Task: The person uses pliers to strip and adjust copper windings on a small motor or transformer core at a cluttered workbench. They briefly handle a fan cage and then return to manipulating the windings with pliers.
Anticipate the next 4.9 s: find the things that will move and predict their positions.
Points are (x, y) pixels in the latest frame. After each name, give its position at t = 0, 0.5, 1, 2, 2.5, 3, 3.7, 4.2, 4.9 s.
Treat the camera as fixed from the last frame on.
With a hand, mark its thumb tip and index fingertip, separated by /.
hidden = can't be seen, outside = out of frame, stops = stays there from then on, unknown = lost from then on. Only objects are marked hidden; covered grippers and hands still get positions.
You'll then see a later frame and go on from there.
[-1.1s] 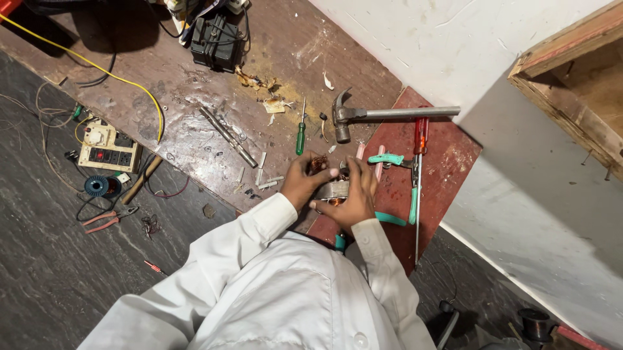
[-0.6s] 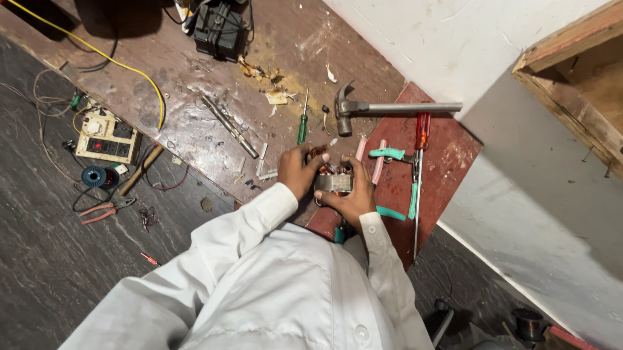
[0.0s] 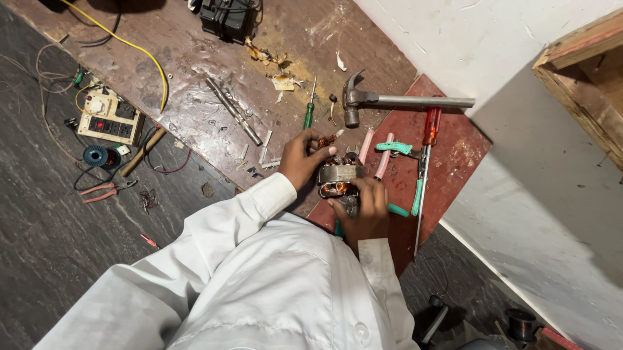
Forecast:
small green-handled screwdriver: (310, 108) (310, 108) (310, 108) (336, 70) (369, 213) (366, 191) (370, 194) (372, 217) (361, 197)
left hand: (335, 150)/(322, 140) (339, 196)/(326, 138) (338, 189)/(333, 154) (333, 195)/(334, 160) (330, 192)/(335, 163) (324, 194)/(336, 155) (330, 206)/(333, 173) (333, 200)/(332, 172) (332, 210)/(336, 178)
right hand: (332, 200)/(355, 180) (345, 193)/(351, 180) (355, 187)/(353, 181) (342, 98)/(336, 95) (366, 222)/(374, 217) (367, 206)/(369, 199) (370, 208)/(373, 206) (365, 224)/(365, 222) (345, 205)/(361, 209)

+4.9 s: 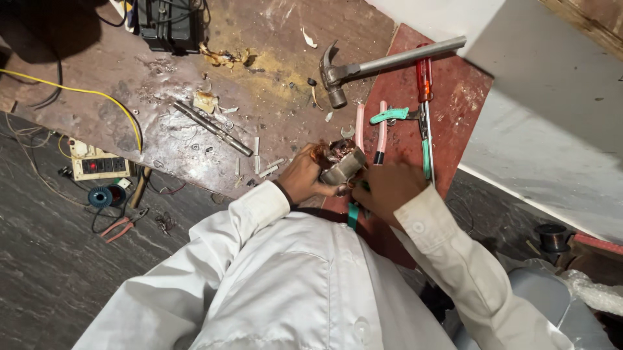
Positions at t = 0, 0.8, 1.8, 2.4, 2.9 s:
motor stator with copper windings: (343, 165) (344, 165) (334, 161) (337, 163) (360, 110)
small green-handled screwdriver: (362, 186) (374, 203) (362, 184) hidden hidden
left hand: (340, 194)/(336, 160) (339, 188)/(337, 156) (343, 186)/(324, 154) (342, 192)/(329, 156) (367, 141)/(366, 114)
right hand: (350, 190)/(369, 189) (367, 201)/(372, 197) (365, 189)/(356, 192) (366, 179)/(370, 184) (383, 149)/(392, 115)

